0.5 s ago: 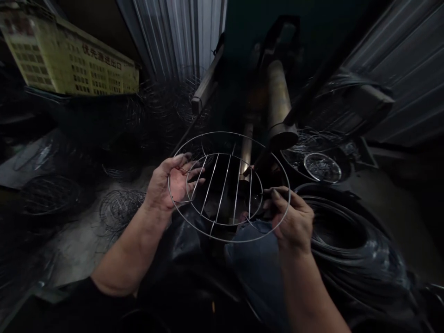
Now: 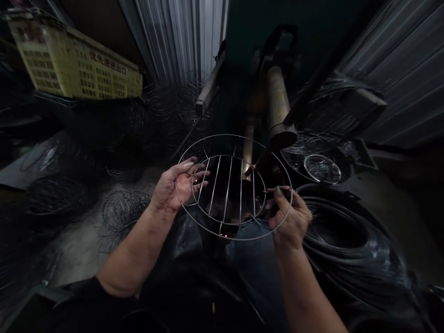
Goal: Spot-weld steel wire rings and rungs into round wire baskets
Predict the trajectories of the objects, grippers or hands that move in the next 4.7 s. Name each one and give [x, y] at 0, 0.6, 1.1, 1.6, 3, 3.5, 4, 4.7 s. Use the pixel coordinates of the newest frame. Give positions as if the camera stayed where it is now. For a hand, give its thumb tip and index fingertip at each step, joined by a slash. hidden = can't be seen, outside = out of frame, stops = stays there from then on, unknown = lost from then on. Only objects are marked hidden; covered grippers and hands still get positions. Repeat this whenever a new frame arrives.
round wire basket with rungs: [231, 188] [227, 178] [226, 176] [227, 181] [231, 188] [235, 193] [242, 200] [240, 202]
left hand: [192, 165]/[198, 160] [189, 169]/[190, 158] [191, 172]/[191, 161] [195, 142]/[196, 134] [190, 186]/[187, 172] [170, 177]/[176, 175] [202, 158]/[200, 147] [196, 170]/[193, 154]
right hand: [276, 190]/[279, 190] [265, 168]/[268, 167] [264, 162]/[265, 162] [270, 196]/[272, 195] [259, 161]/[261, 161] [282, 190]/[288, 185] [275, 224]/[285, 217] [283, 181]/[286, 182]

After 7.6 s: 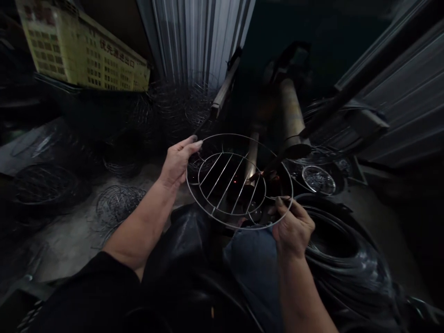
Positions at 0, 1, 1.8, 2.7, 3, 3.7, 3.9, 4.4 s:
round wire basket with rungs: [234, 183] [234, 177] [233, 179] [236, 171] [234, 169] [235, 170] [237, 176] [241, 189]
left hand: [200, 143]/[199, 138] [204, 142]/[204, 136] [200, 158]/[200, 153] [202, 161]/[201, 154] [201, 160]/[200, 153] [201, 163]/[200, 157] [202, 170]/[202, 163] [203, 181]/[206, 176]
right hand: [279, 198]/[283, 198] [275, 166]/[278, 167] [271, 202]/[275, 200] [279, 178]/[285, 178] [276, 174]/[281, 173] [274, 173]/[280, 174] [277, 181]/[283, 183] [283, 204]/[291, 204]

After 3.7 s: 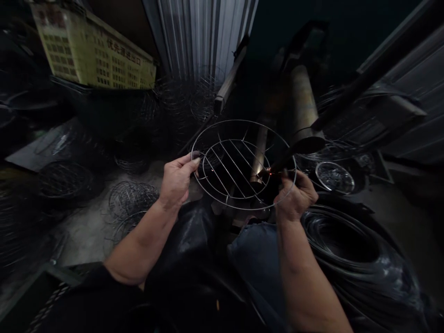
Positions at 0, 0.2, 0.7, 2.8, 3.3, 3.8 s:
round wire basket with rungs: [239, 167] [242, 173] [246, 187] [135, 242] stops
round wire grate with rungs: hidden hidden hidden [117, 203] [114, 196] [99, 194]
left hand: [203, 160]/[202, 154] [204, 167]/[204, 160] [204, 178]/[208, 173] [137, 208]/[133, 207] [123, 195]/[120, 195] [113, 194]/[123, 187]
right hand: [281, 171]/[288, 171] [284, 179]/[291, 181] [290, 204]/[299, 204] unknown

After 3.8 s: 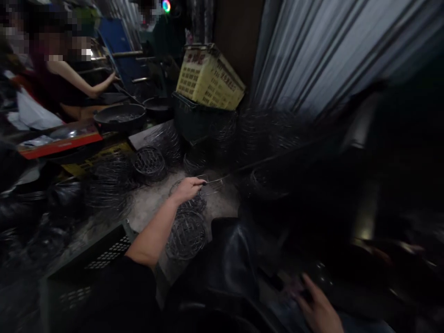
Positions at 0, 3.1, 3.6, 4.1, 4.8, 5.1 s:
round wire grate with rungs: [205, 186] outside [352, 326] [378, 311] [413, 276] [426, 269]
large steel wire ring: hidden outside [340, 294] [369, 283] [395, 262] [406, 258]
left hand: [201, 187]/[208, 184] outside [309, 299]/[318, 256] [312, 260]/[332, 235] [340, 244]/[370, 227] [352, 242]/[376, 229]

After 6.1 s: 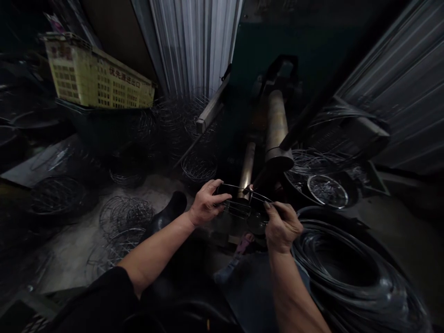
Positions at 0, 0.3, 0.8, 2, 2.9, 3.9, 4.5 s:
round wire grate with rungs: [241, 205] [243, 204] [242, 203] [249, 204] [245, 208] [236, 197] [241, 205]
large steel wire ring: [244, 197] [245, 197] [245, 194] [250, 195] [251, 204] [246, 194] [254, 204]
left hand: [225, 202]/[231, 197] [226, 201]/[230, 195] [225, 199]/[230, 193] [225, 193]/[228, 179] unknown
right hand: [266, 202]/[269, 206] [266, 199]/[270, 203] [266, 198]/[268, 202] [276, 213]/[279, 204] [253, 222]/[257, 215] [255, 202]/[253, 201] [268, 236]/[269, 232]

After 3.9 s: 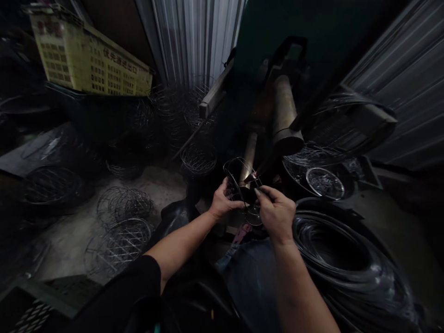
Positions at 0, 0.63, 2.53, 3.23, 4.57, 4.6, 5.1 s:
round wire grate with rungs: [238, 185] [243, 193] [240, 189] [242, 194] [243, 193] [242, 193] [240, 184]
large steel wire ring: [248, 183] [255, 192] [250, 187] [252, 191] [253, 192] [253, 192] [249, 184]
left hand: [248, 205]/[231, 176] [250, 205]/[240, 183] [233, 173]/[238, 189] [234, 184]/[234, 192] [245, 216]/[235, 179] [246, 216]/[235, 179] unknown
right hand: [257, 190]/[255, 189] [269, 222]/[270, 219] [262, 187]/[256, 186] [264, 201]/[263, 200] [262, 220]/[263, 217] [262, 222]/[262, 219] [259, 193]/[254, 192]

